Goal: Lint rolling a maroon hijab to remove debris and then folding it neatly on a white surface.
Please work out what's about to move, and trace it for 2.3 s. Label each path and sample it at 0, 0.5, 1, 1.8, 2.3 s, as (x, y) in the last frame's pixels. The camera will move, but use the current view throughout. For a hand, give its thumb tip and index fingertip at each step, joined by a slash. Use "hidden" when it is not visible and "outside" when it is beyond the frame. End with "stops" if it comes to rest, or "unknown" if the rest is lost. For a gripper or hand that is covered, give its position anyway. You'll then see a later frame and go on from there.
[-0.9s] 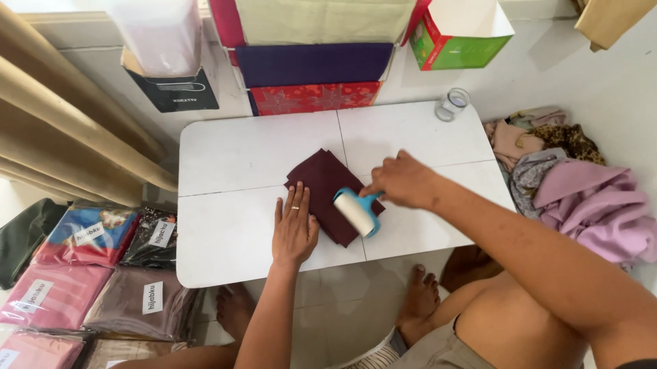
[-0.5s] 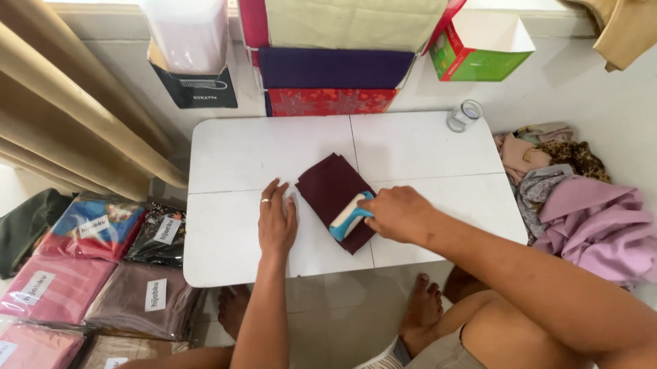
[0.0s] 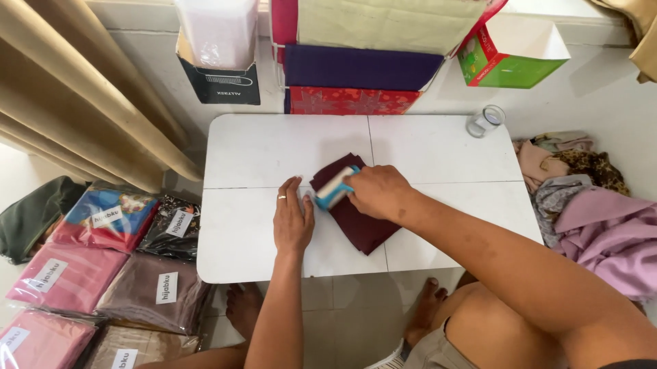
blue lint roller with white roll: (337, 189) (370, 181) (364, 184) (530, 73) hidden
left hand: (305, 197)/(299, 180) (310, 196)/(303, 180) (350, 231)/(337, 207) (339, 215)/(332, 201) (277, 182)/(278, 172)
right hand: (355, 190)/(351, 184) (391, 180)/(383, 175) (387, 193)/(380, 182) (550, 114)/(556, 82) (509, 57)/(536, 55)

